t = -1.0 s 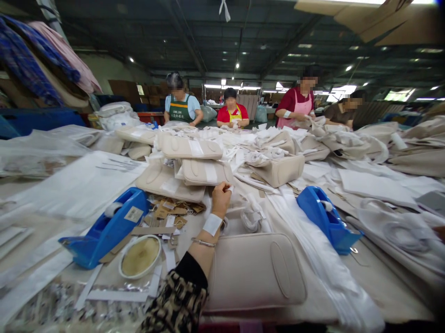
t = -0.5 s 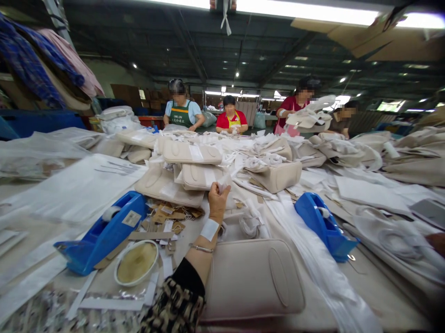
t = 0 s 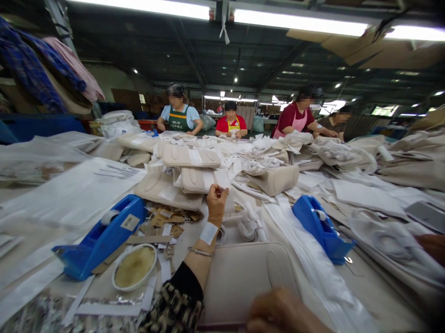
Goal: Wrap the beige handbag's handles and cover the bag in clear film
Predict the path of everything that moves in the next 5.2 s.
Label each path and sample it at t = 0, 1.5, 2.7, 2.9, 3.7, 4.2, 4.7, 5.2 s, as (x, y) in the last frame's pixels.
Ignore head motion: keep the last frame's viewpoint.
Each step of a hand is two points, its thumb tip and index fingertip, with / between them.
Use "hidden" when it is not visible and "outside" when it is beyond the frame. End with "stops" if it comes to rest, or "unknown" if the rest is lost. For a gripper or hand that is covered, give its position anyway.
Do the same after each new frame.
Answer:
translucent white film strip: (224, 179) (252, 220) (238, 247) (236, 254) (237, 280) (239, 286) (239, 283) (240, 275)
left hand: (228, 190)/(222, 193) (231, 232)/(240, 226) (228, 231)/(232, 230) (225, 231)/(233, 222) (234, 237)/(240, 227) (242, 240)/(241, 226) (237, 236)/(240, 226) (240, 239)/(241, 230)
right hand: (243, 285)/(239, 275) (243, 220)/(237, 218) (246, 256)/(228, 252) (245, 262)/(228, 259) (238, 287)/(227, 277) (240, 297)/(226, 283) (244, 306)/(227, 297) (241, 329)/(233, 305)

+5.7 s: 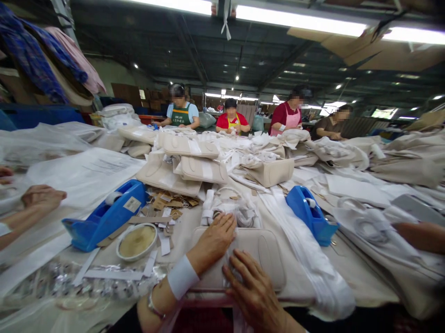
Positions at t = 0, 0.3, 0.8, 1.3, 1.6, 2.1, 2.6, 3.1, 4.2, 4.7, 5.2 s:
beige handbag: (238, 253) (236, 257) (235, 258) (236, 259) (234, 255) (227, 254) (226, 247) (232, 248) (241, 246) (244, 245) (239, 247)
translucent white film strip: (232, 254) (235, 267) (236, 280) (236, 305) (231, 306) (232, 257) (231, 253) (235, 257) (236, 252) (238, 252) (234, 254)
left hand: (235, 235)/(239, 223) (227, 262)/(241, 248) (231, 269)/(242, 257) (233, 275)/(242, 256) (234, 274)/(242, 255) (224, 270)/(236, 241) (223, 263)/(229, 228) (224, 264)/(236, 242) (226, 258)/(241, 248) stops
right hand: (232, 286)/(225, 270) (237, 288)/(224, 271) outside outside outside (236, 238)/(235, 245) (235, 232)/(234, 238) (236, 231)/(234, 236) (324, 209)/(322, 209) (346, 222)/(345, 218) (345, 243)/(346, 248)

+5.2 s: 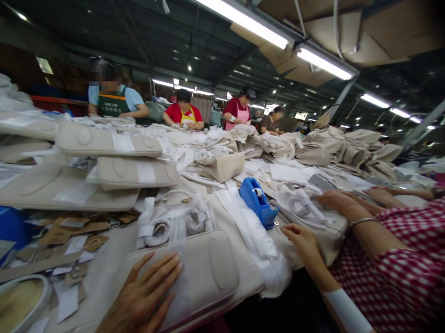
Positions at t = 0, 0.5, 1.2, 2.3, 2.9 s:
right hand: (284, 226)/(285, 230) (198, 253)/(196, 265) (172, 246)/(175, 246) (177, 225)/(174, 212) (182, 255)/(175, 244)

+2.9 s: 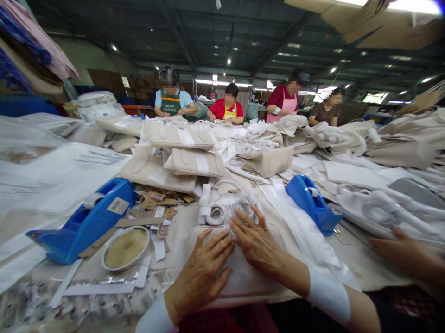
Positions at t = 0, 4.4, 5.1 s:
right hand: (236, 237)/(229, 226) (356, 240)/(353, 241) (234, 223)/(237, 229)

